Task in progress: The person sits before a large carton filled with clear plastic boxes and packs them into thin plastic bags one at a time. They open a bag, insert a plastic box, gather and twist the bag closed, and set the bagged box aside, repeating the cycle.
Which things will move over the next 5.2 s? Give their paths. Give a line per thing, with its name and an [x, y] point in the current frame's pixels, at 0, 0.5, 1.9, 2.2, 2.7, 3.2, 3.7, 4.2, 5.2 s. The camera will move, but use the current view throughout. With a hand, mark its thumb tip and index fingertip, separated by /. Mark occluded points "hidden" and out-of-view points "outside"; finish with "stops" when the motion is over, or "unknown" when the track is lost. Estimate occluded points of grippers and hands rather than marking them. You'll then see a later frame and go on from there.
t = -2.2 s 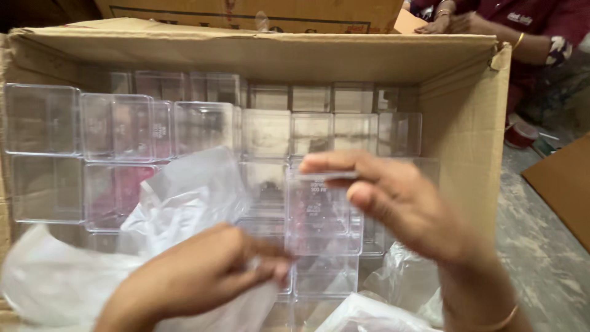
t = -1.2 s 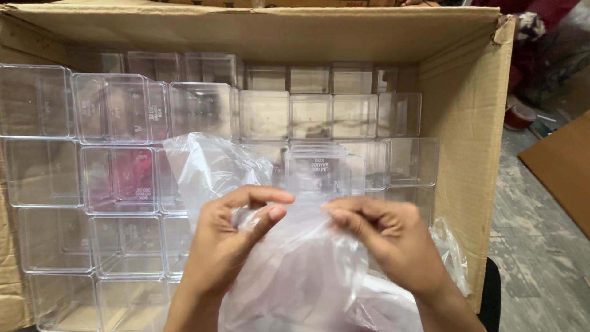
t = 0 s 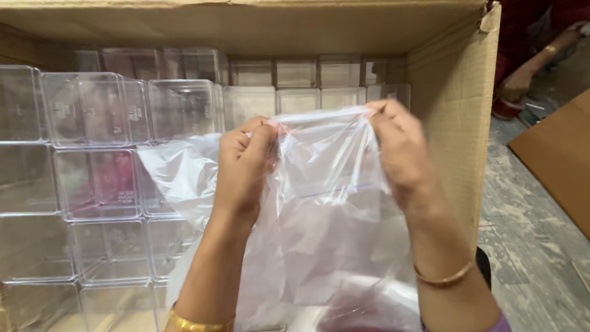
bunch of thin plastic bags: [249, 226] [236, 212] [288, 209] [289, 218] [273, 232] [257, 248] [287, 234] [282, 234] [314, 206]
clear plastic box: [327, 166] [346, 184] [438, 180] stops
clear plastic box: hidden hidden hidden hidden hidden [283, 182] [349, 171] [373, 193] [420, 233]
left hand: [271, 127]/[274, 150] [286, 116]/[287, 126] [302, 155]/[308, 156] [272, 160]/[289, 174] [288, 139]/[278, 135] [242, 152]/[237, 150] [307, 140]/[322, 144] [321, 133]/[321, 138] [346, 179]/[347, 154]
right hand: [370, 118]/[359, 121] [382, 132]/[350, 144] [359, 158]/[350, 154] [375, 161]/[367, 195] [344, 159]/[337, 152] [319, 143]/[308, 128] [384, 138]/[378, 129] [391, 158]/[379, 154] [380, 178]/[367, 145]

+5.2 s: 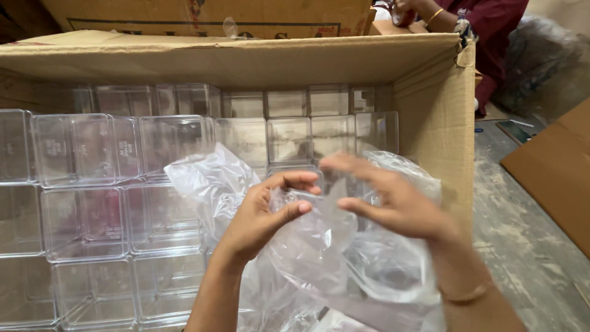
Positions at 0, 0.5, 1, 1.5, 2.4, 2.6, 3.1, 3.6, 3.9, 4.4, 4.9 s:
bunch of thin plastic bags: [277, 240] [285, 249] [274, 237] [268, 243] [258, 235] [278, 248] [278, 251] [257, 294] [244, 270] outside outside
clear plastic box: hidden [300, 190] [300, 190] [307, 191] [377, 246] [415, 235] outside stops
left hand: [310, 209]/[313, 181] [285, 216]/[283, 234] [271, 184]/[262, 178] [266, 174]/[276, 175] [323, 168]/[317, 166] [302, 177]/[307, 165] [288, 175]/[312, 173] [194, 181]/[236, 180] [202, 274]/[236, 287] [189, 151]/[199, 153] [264, 201]/[218, 140]
right hand: [347, 207]/[333, 171] [325, 194]/[316, 196] [333, 165]/[327, 163] [341, 166]/[333, 160] [364, 208]/[349, 214] [418, 207]/[411, 202] [312, 243]/[300, 198] [280, 239]/[269, 246] [335, 190]/[323, 170] [294, 180]/[267, 198] [304, 241]/[303, 242]

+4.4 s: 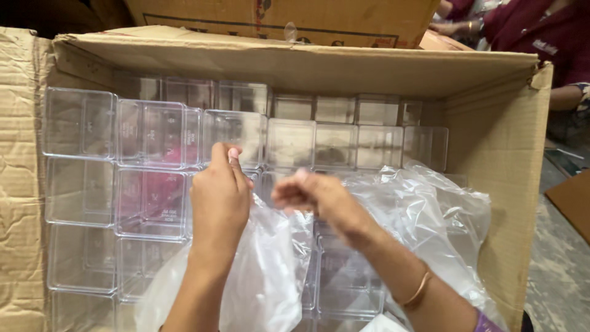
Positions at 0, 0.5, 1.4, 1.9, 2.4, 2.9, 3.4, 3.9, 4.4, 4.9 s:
bunch of thin plastic bags: [249, 272] [290, 281] [302, 296] [200, 252] [293, 283] [291, 324] outside outside outside [353, 291]
clear plastic box: hidden hidden hidden [299, 211] [386, 206] [393, 258] [574, 314] outside [576, 288] [576, 288]
left hand: [236, 149]/[240, 151] [279, 183]/[256, 145] [213, 202]/[222, 225] [247, 209]/[244, 192] [336, 225]/[339, 208] [345, 188]/[342, 197] [406, 218]/[389, 183] [392, 229]/[398, 212] [339, 221]/[355, 221] [276, 191]/[260, 205]
right hand: [301, 178]/[281, 189] [300, 213]/[300, 216] [372, 223]/[378, 251] [337, 193]/[310, 168] [432, 167]/[416, 162] [439, 177]/[391, 207] outside/[548, 275] [569, 241]/[548, 210] [380, 248]/[369, 249] [444, 181]/[433, 181]

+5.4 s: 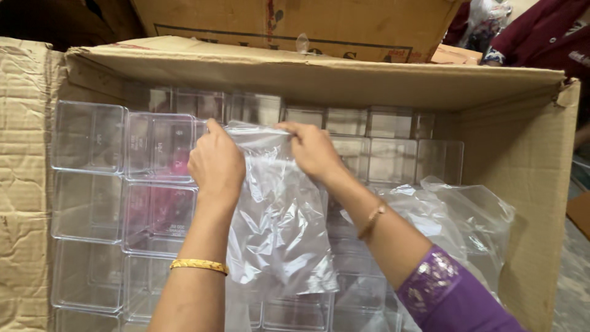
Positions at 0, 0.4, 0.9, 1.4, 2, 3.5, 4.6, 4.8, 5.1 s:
bunch of thin plastic bags: [277, 221] [282, 255] [291, 277] [370, 277] [344, 285] [315, 257] [346, 277] [352, 279] [353, 281]
clear plastic box: [254, 157] [301, 171] [312, 197] [474, 242] [468, 231] [470, 219] stops
clear plastic box: hidden hidden hidden hidden hidden [537, 287] [378, 191] stops
left hand: [222, 141]/[214, 130] [264, 134]/[272, 146] [268, 168]/[279, 181] [397, 161]/[382, 163] [342, 200]/[338, 202] [332, 194]/[331, 196] [354, 194]/[361, 188] [358, 197]/[363, 194] [354, 196]/[358, 193]
right hand: [296, 139]/[278, 126] [350, 145]/[341, 141] [338, 164]/[321, 168] [497, 201]/[479, 203] [489, 234]/[493, 195] [509, 307]/[576, 303] [406, 212]/[417, 168] [392, 213]/[406, 175] [390, 216]/[397, 180]

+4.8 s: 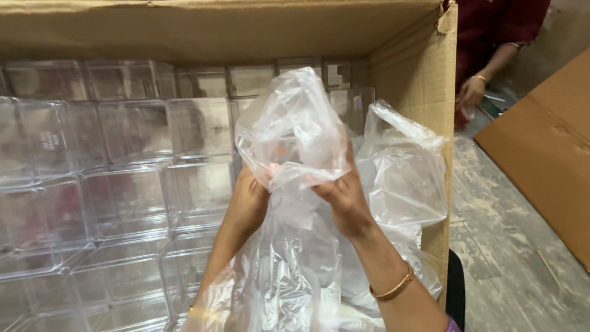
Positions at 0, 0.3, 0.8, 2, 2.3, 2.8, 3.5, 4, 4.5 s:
bunch of thin plastic bags: [281, 277] [285, 278] [285, 280] [293, 280] [292, 277] [291, 280] [292, 281] [286, 279] [285, 279]
clear plastic box: [297, 152] [295, 154] [294, 153] [308, 156] [312, 158] [312, 158] [317, 159] [312, 157] [308, 151]
left hand: [272, 166]/[286, 160] [267, 167]/[282, 159] [266, 160]/[280, 152] [281, 167]/[283, 146] [286, 168]/[286, 145] [287, 165]/[286, 143] [294, 168]/[288, 146] [291, 169]/[291, 146] [289, 175]/[291, 142]
right hand: [314, 183]/[331, 124] [314, 186]/[322, 133] [307, 187]/[316, 132] [336, 167]/[331, 132] [336, 174]/[331, 139] [338, 164]/[331, 140] [342, 166]/[335, 142] [331, 169]/[326, 143] [339, 170]/[328, 127]

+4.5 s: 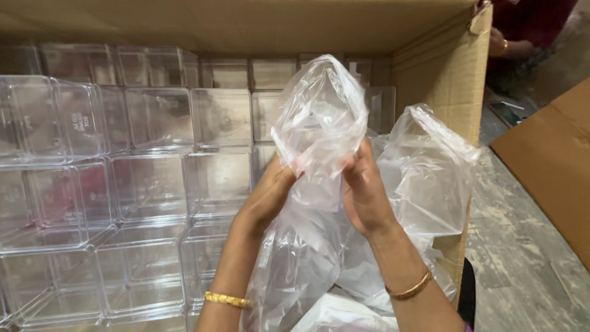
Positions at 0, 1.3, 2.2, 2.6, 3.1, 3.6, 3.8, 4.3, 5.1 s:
bunch of thin plastic bags: [290, 267] [218, 247] [254, 228] [251, 235] [253, 229] [274, 247] [262, 246] [268, 249] [235, 220]
clear plastic box: [369, 263] [369, 263] [369, 263] [369, 263] [369, 263] [369, 263] [369, 263] [397, 256] [423, 213]
clear plastic box: [431, 187] [431, 187] [396, 154] [385, 165] [390, 154] [368, 157] [350, 165] [343, 165] [373, 197]
clear plastic box: [320, 143] [282, 164] [365, 215] [370, 217] [367, 212] [345, 197] [328, 192] [324, 187] [346, 211]
left hand: [300, 166]/[301, 134] [251, 89]/[249, 90] [331, 150]/[325, 133] [336, 160]/[337, 143] [335, 149]/[337, 126] [335, 94]/[327, 79] [319, 90]/[308, 72] [318, 86]/[305, 78] [376, 137]/[364, 113]
right hand: [352, 163]/[341, 120] [360, 150]/[324, 145] [395, 111]/[402, 92] [365, 140]/[355, 124] [376, 114]/[374, 113] [386, 72]/[380, 47] [383, 155]/[376, 117] [398, 248]/[385, 220] [381, 123]/[379, 108]

